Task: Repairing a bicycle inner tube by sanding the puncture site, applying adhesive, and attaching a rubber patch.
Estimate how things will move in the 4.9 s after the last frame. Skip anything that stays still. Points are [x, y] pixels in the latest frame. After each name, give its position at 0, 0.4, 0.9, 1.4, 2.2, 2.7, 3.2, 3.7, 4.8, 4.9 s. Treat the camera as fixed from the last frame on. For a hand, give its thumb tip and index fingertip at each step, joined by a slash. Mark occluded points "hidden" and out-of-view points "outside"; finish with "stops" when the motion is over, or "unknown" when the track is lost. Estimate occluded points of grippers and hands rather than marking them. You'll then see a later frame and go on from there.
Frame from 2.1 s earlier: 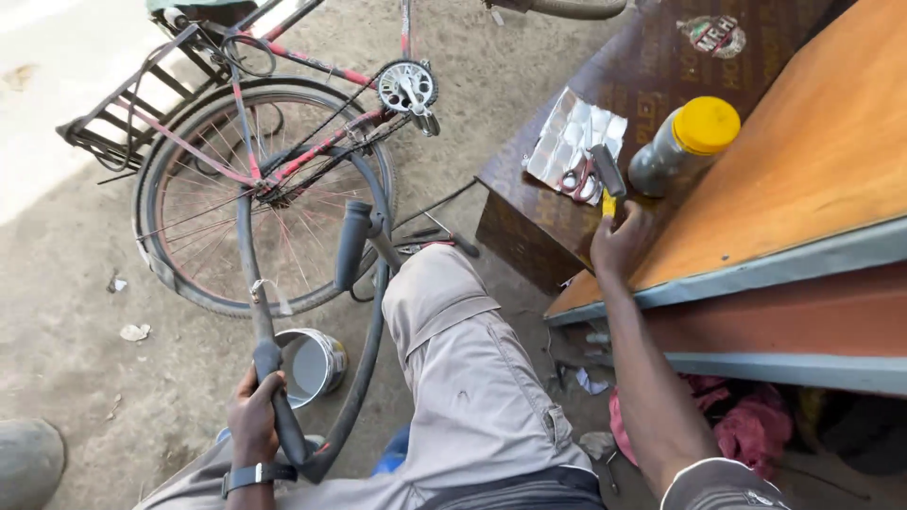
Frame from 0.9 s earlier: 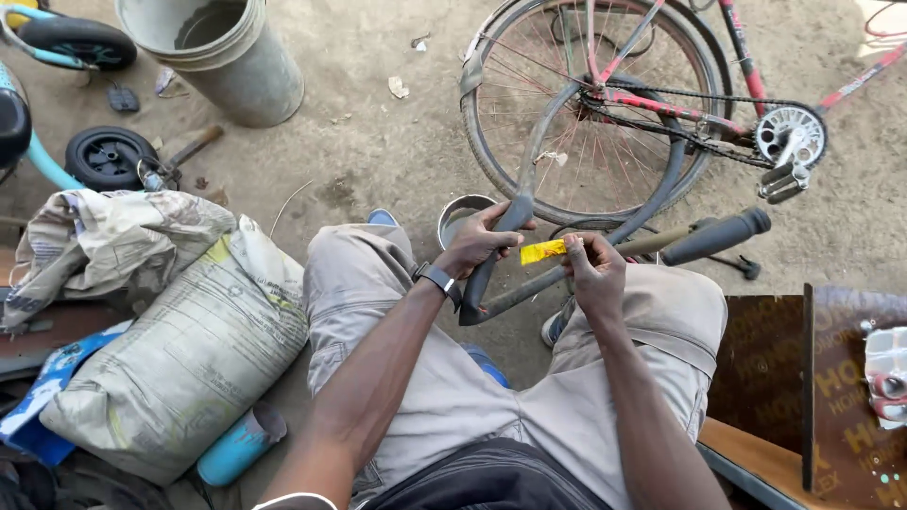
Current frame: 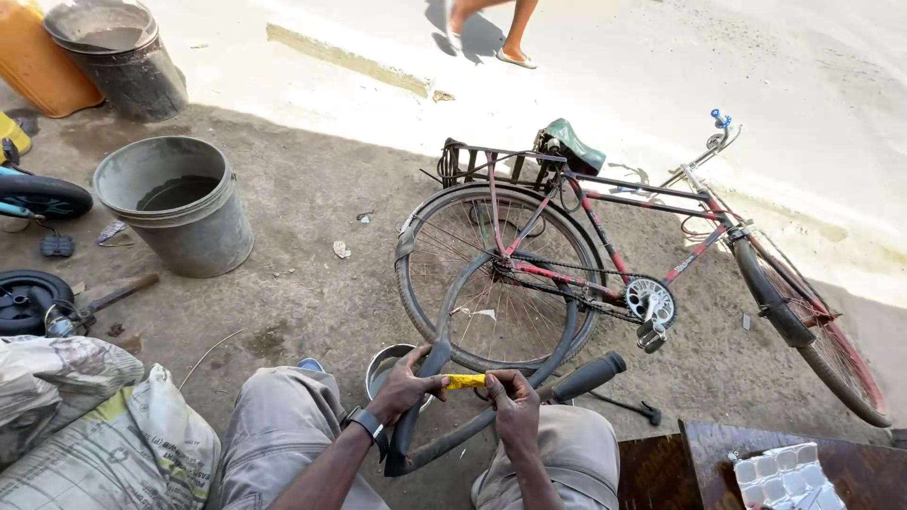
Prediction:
yellow glue tube: [465, 381] [460, 377] [458, 374] [462, 362] [474, 360] [488, 364] [507, 348] [513, 305] [480, 315] [481, 313]
black rubber inner tube: [442, 337] [440, 337] [438, 334] [443, 324] [448, 330] [433, 342] [470, 333] [451, 311] [450, 302] [450, 301]
left hand: [449, 379]/[435, 349] [446, 375]/[435, 346] [445, 373]/[432, 346] [448, 360]/[441, 337] [458, 366]/[446, 343] [438, 385]/[427, 373] [466, 372]/[471, 361] [456, 340]/[458, 322] [449, 341]/[449, 320] [449, 341]/[449, 320]
right hand: [488, 376]/[485, 376] [487, 384]/[480, 378] [480, 374]/[480, 364] [492, 361]/[494, 350] [468, 359]/[470, 349] [487, 364]/[479, 356] [513, 350]/[511, 352] [524, 303]/[522, 307] [483, 308]/[486, 317] [483, 306]/[487, 314]

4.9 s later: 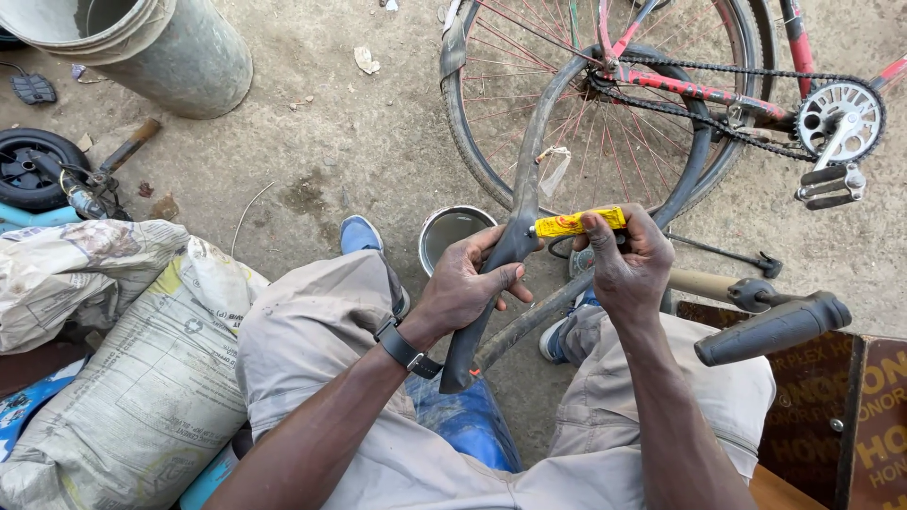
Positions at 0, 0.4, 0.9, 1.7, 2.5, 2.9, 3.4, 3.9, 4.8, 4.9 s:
yellow glue tube: [577, 222] [585, 224] [587, 239] [589, 238] [539, 230] [510, 255] [501, 261] [508, 262] [518, 262] [512, 274]
black rubber inner tube: [524, 195] [531, 196] [539, 204] [539, 205] [485, 209] stops
left hand: [523, 267]/[522, 224] [533, 268]/[533, 221] [524, 277]/[535, 242] [530, 273]/[538, 244] [464, 281]/[468, 253] [461, 289]/[468, 267] [463, 288]/[471, 263] stops
right hand: [583, 212]/[587, 222] [593, 210]/[594, 225] [597, 233]/[594, 241] [605, 232]/[599, 243] [536, 249]/[538, 234] [503, 268]/[507, 255] [491, 275]/[494, 258] [501, 276]/[505, 260] [507, 273]/[515, 262] [502, 282]/[508, 270]

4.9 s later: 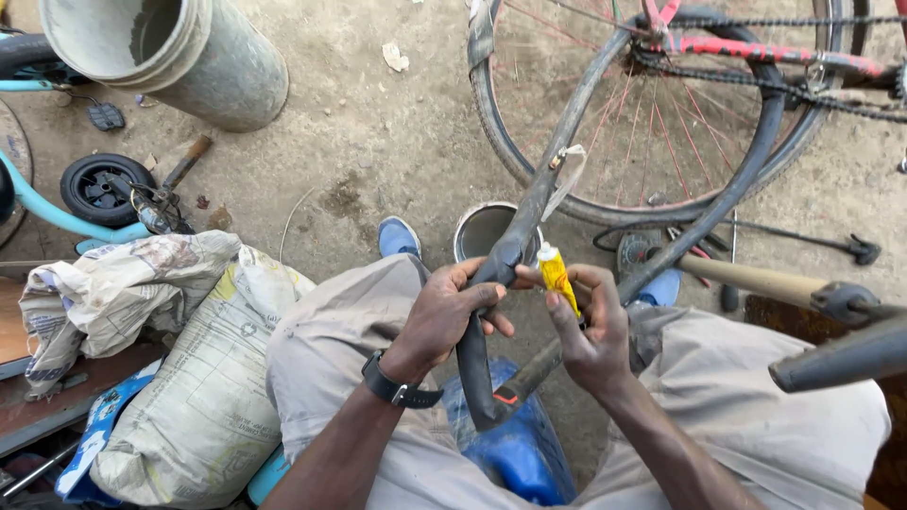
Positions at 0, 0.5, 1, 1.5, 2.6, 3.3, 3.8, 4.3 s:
yellow glue tube: [557, 279] [551, 275] [561, 263] [551, 277] [574, 270] [571, 270] [566, 274] [583, 268]
right hand: [546, 288]/[552, 275] [538, 288]/[547, 270] [549, 276]/[558, 259] [539, 292]/[546, 274] [561, 282]/[569, 263] [561, 285]/[570, 268] [557, 286]/[566, 273] [575, 281]/[584, 264]

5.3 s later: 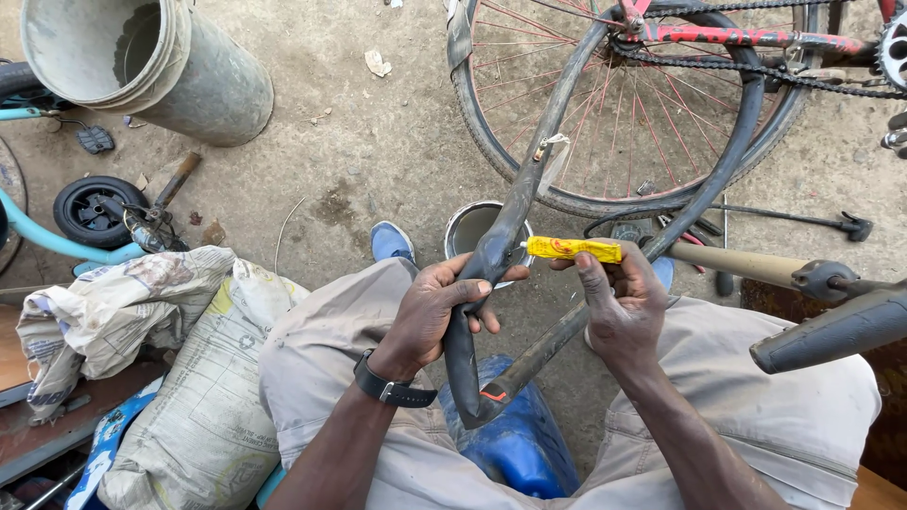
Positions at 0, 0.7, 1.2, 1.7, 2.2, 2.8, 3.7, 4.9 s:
yellow glue tube: [571, 249] [543, 249] [531, 261] [533, 257] [535, 245] [525, 245] [563, 234] [570, 248]
right hand: [581, 250]/[581, 246] [558, 263]/[549, 243] [541, 275]/[532, 250] [542, 273]/[535, 252] [545, 259]/[536, 236] [544, 263]/[539, 240] [573, 252]/[569, 231] [586, 249]/[581, 247]

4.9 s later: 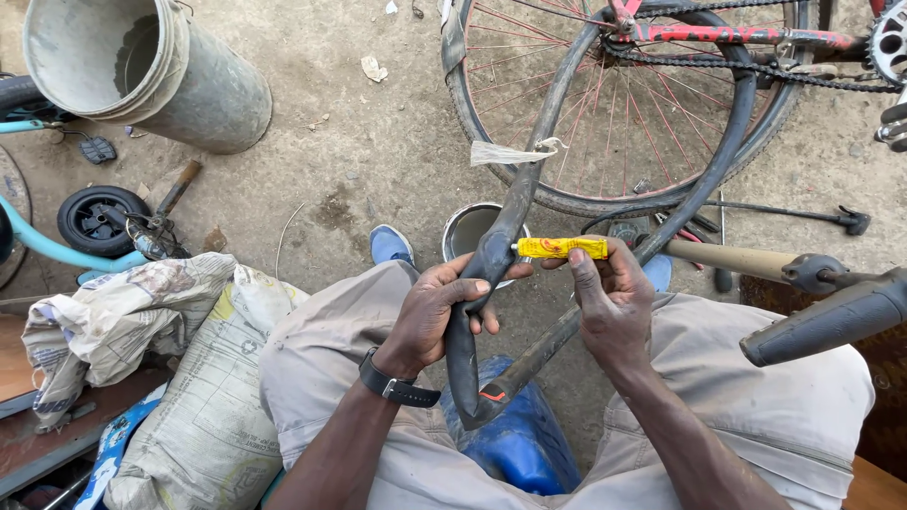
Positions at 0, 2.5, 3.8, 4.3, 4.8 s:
yellow glue tube: [561, 248] [547, 263] [560, 300] [556, 308] [555, 316]
black rubber inner tube: [517, 200] [531, 253] [531, 268] [524, 256] [521, 268]
left hand: [487, 289]/[510, 257] [550, 314]/[535, 276] [548, 335]/[524, 280] [545, 333]/[525, 279] [547, 348]/[520, 284]
right hand: [576, 248]/[572, 247] [557, 284]/[537, 290] [602, 313]/[606, 305] [575, 333]/[580, 304] [596, 321]/[590, 302]

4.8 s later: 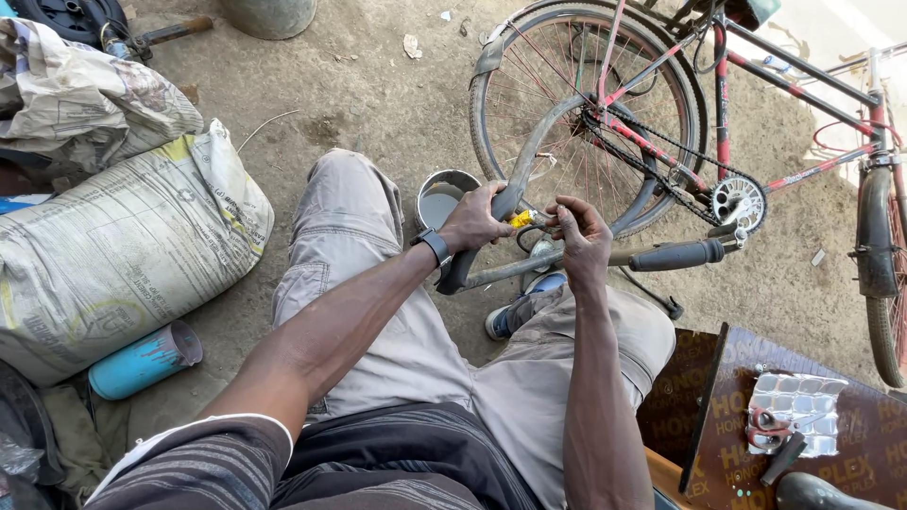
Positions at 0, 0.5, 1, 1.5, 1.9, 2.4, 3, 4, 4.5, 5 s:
yellow glue tube: [522, 220] [519, 220] [516, 222] [517, 219] [513, 218] [765, 410] [742, 425] hidden hidden hidden
black rubber inner tube: [520, 171] [518, 171] [516, 173] [518, 175] [517, 181] [524, 175] [482, 171] [423, 174] [429, 163] [431, 159]
left hand: [515, 229]/[509, 190] [513, 230]/[509, 193] [513, 233]/[506, 191] [512, 229]/[508, 194] [514, 231]/[508, 194] [510, 231]/[509, 201] [468, 231]/[455, 208] [415, 231]/[400, 213] [414, 211]/[405, 195] [422, 221]/[409, 193]
right hand: [560, 207]/[560, 197] [536, 210]/[540, 201] [525, 208]/[536, 216] [528, 207]/[532, 206] [527, 206]/[532, 206] [794, 458]/[789, 462] [782, 457]/[796, 461] unknown

